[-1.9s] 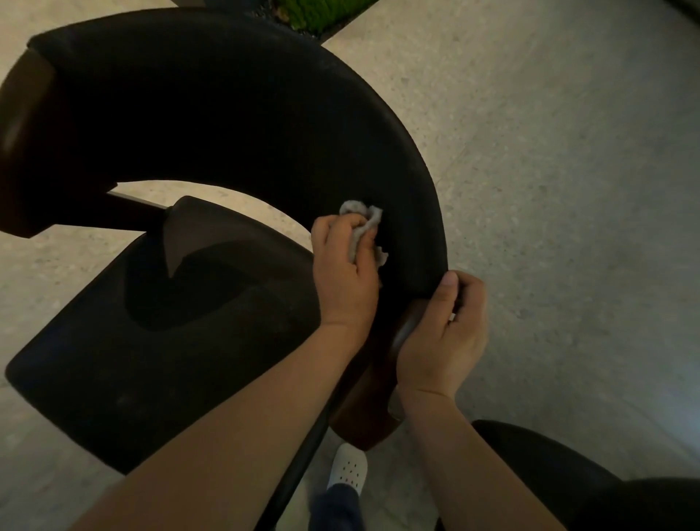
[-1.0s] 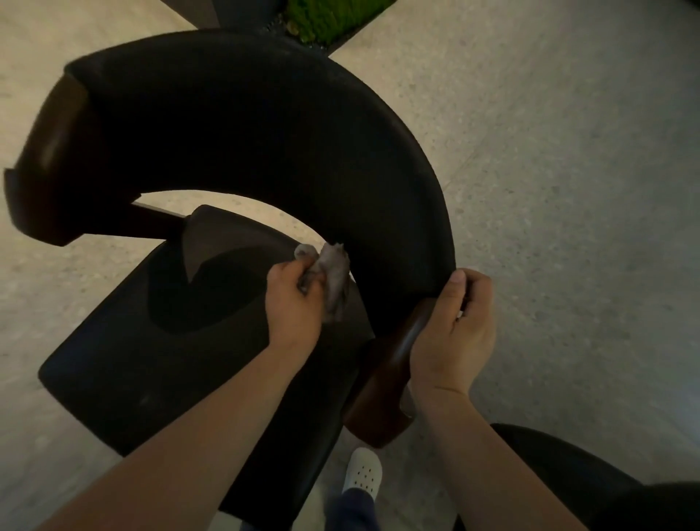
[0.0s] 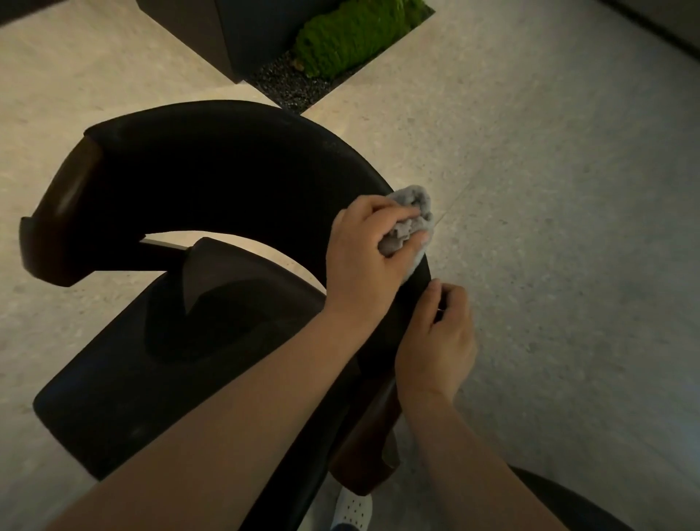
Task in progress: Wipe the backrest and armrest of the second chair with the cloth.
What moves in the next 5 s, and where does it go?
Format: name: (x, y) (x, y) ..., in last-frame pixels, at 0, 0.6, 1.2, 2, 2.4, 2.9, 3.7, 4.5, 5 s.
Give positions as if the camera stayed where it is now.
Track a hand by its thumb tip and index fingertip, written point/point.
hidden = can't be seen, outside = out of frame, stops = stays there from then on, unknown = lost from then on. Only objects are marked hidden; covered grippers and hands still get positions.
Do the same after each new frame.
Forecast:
small grey cleaning cloth: (406, 226) (337, 249) (356, 242) (312, 291) (330, 326) (326, 297) (394, 214) (370, 229) (341, 257)
left hand: (422, 229)/(410, 211) (333, 242)/(320, 242) (366, 245)/(361, 241) (318, 289)/(313, 281) (319, 315)/(318, 313) (328, 289)/(330, 289) (413, 203)/(391, 198) (373, 221)/(365, 224) (353, 258)/(346, 257)

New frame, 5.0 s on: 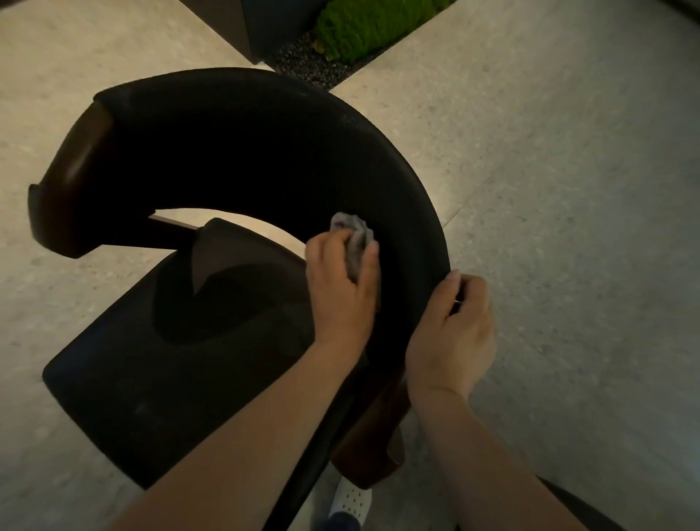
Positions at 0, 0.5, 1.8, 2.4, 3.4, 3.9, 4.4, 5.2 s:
small grey cleaning cloth: (354, 241) (334, 284) (388, 179) (369, 190) (335, 282) (313, 304) (244, 299) (314, 226)
left hand: (367, 243)/(360, 241) (328, 278)/(326, 276) (393, 158)/(375, 151) (374, 189)/(361, 187) (339, 295)/(323, 272) (301, 285)/(296, 274) (229, 267)/(227, 238) (294, 197)/(272, 176)
right hand: (459, 278)/(441, 290) (459, 278)/(441, 289) (460, 280)/(441, 292) (459, 280)/(442, 292) (460, 279)/(442, 290) (457, 277)/(443, 291) (450, 323)/(459, 314) (452, 191)/(447, 191)

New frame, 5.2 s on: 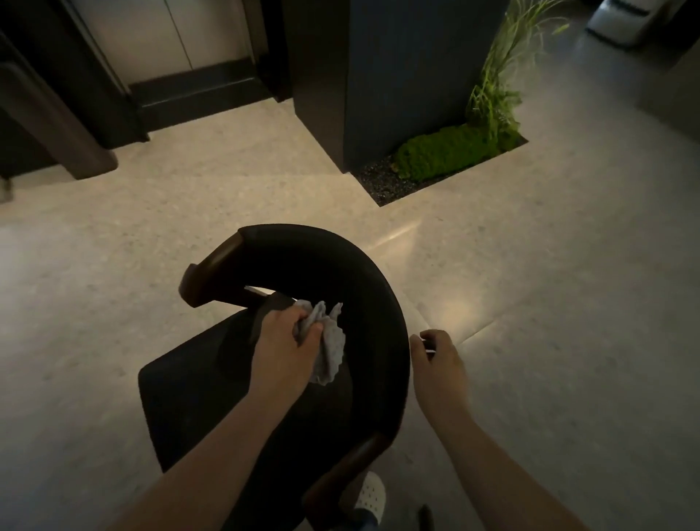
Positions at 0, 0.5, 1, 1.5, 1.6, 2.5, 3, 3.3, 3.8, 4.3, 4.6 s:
small grey cleaning cloth: (324, 338) (344, 318) (378, 285) (364, 296) (345, 306) (373, 291) (354, 308) (371, 289) (355, 319) (350, 302) (345, 326)
left hand: (317, 322)/(311, 306) (341, 302)/(325, 288) (390, 277)/(373, 268) (365, 281)/(360, 284) (345, 292)/(343, 296) (378, 281)/(376, 276) (348, 295)/(347, 296) (378, 284)/(370, 282) (351, 310)/(352, 309) (356, 299)/(354, 300) (339, 318)/(339, 322)
right hand: (415, 334)/(419, 330) (407, 324)/(401, 326) stops

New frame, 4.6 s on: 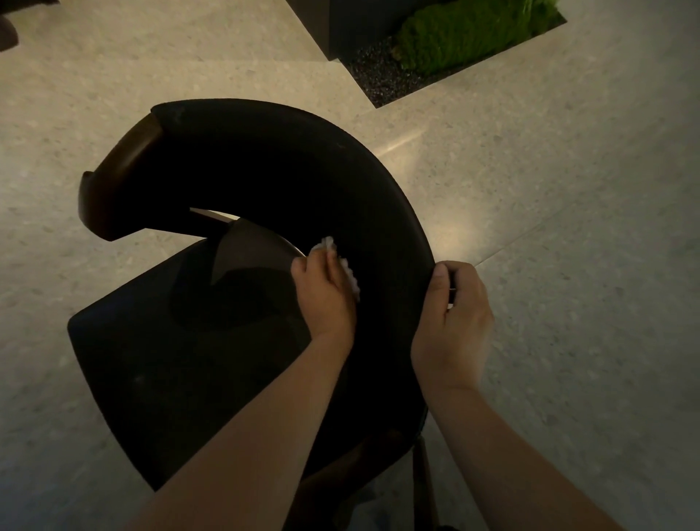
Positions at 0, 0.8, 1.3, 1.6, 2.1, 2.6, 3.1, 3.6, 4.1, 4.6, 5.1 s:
small grey cleaning cloth: (336, 266) (325, 293) (357, 213) (381, 179) (341, 208) (322, 238) (359, 194) (330, 236) (324, 266) (322, 287) (306, 248)
left hand: (328, 256)/(328, 260) (321, 300)/(308, 286) (363, 203)/(352, 197) (400, 168)/(376, 160) (349, 197)/(328, 188) (323, 224)/(320, 223) (366, 176)/(362, 185) (337, 229)/(327, 230) (319, 261)/(323, 258) (318, 277)/(315, 276) (303, 240)/(301, 230)

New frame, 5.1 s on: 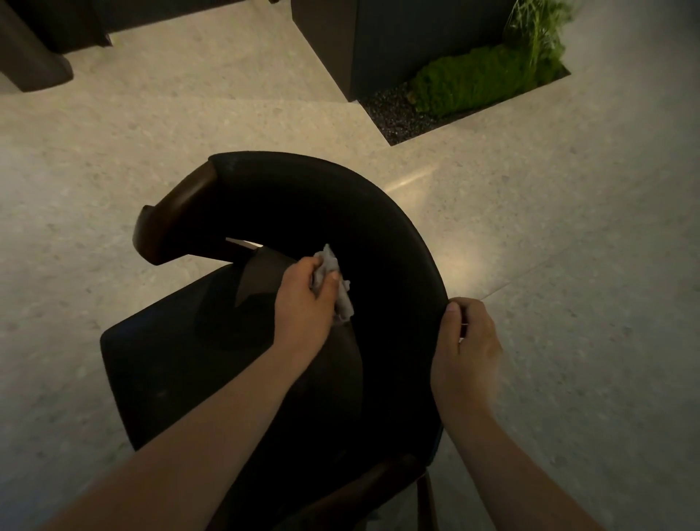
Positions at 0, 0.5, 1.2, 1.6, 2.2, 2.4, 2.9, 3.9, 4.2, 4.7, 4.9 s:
small grey cleaning cloth: (332, 281) (334, 233) (353, 217) (348, 202) (372, 187) (370, 193) (339, 238) (333, 263) (333, 263) (321, 276) (320, 282)
left hand: (331, 274)/(329, 265) (338, 219)/(324, 216) (350, 203)/(345, 211) (368, 194)/(348, 194) (382, 192)/(376, 187) (381, 194)/(372, 192) (344, 231)/(344, 229) (342, 268)/(333, 259) (341, 261)/(340, 259) (328, 277)/(329, 271) (325, 285)/(326, 280)
right hand: (454, 307)/(441, 310) (420, 231)/(416, 248) (417, 232)/(414, 247) (417, 233)/(414, 250) stops

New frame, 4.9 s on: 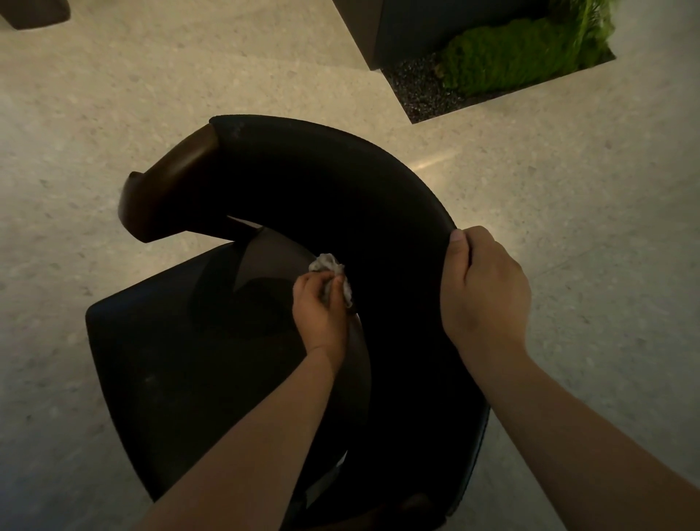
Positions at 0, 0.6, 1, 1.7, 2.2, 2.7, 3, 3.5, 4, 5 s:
small grey cleaning cloth: (331, 277) (333, 214) (394, 157) (330, 221) (349, 190) (335, 254) (328, 296) (367, 191) (332, 239) (320, 164)
left hand: (336, 281)/(338, 274) (342, 210)/(334, 206) (413, 147)/(392, 141) (333, 215)/(324, 213) (357, 195)/(351, 186) (340, 258)/(341, 255) (315, 281)/(325, 283) (376, 189)/(372, 179) (338, 235)/(337, 226) (317, 142)/(311, 138)
right hand: (463, 233)/(456, 260) (461, 234)/(454, 258) (461, 234)/(456, 258) (460, 234)/(452, 256) (461, 234)/(453, 256) (463, 234)/(456, 260) (463, 234)/(456, 261) (460, 235)/(453, 256) (461, 234)/(454, 259) (422, 171)/(415, 199)

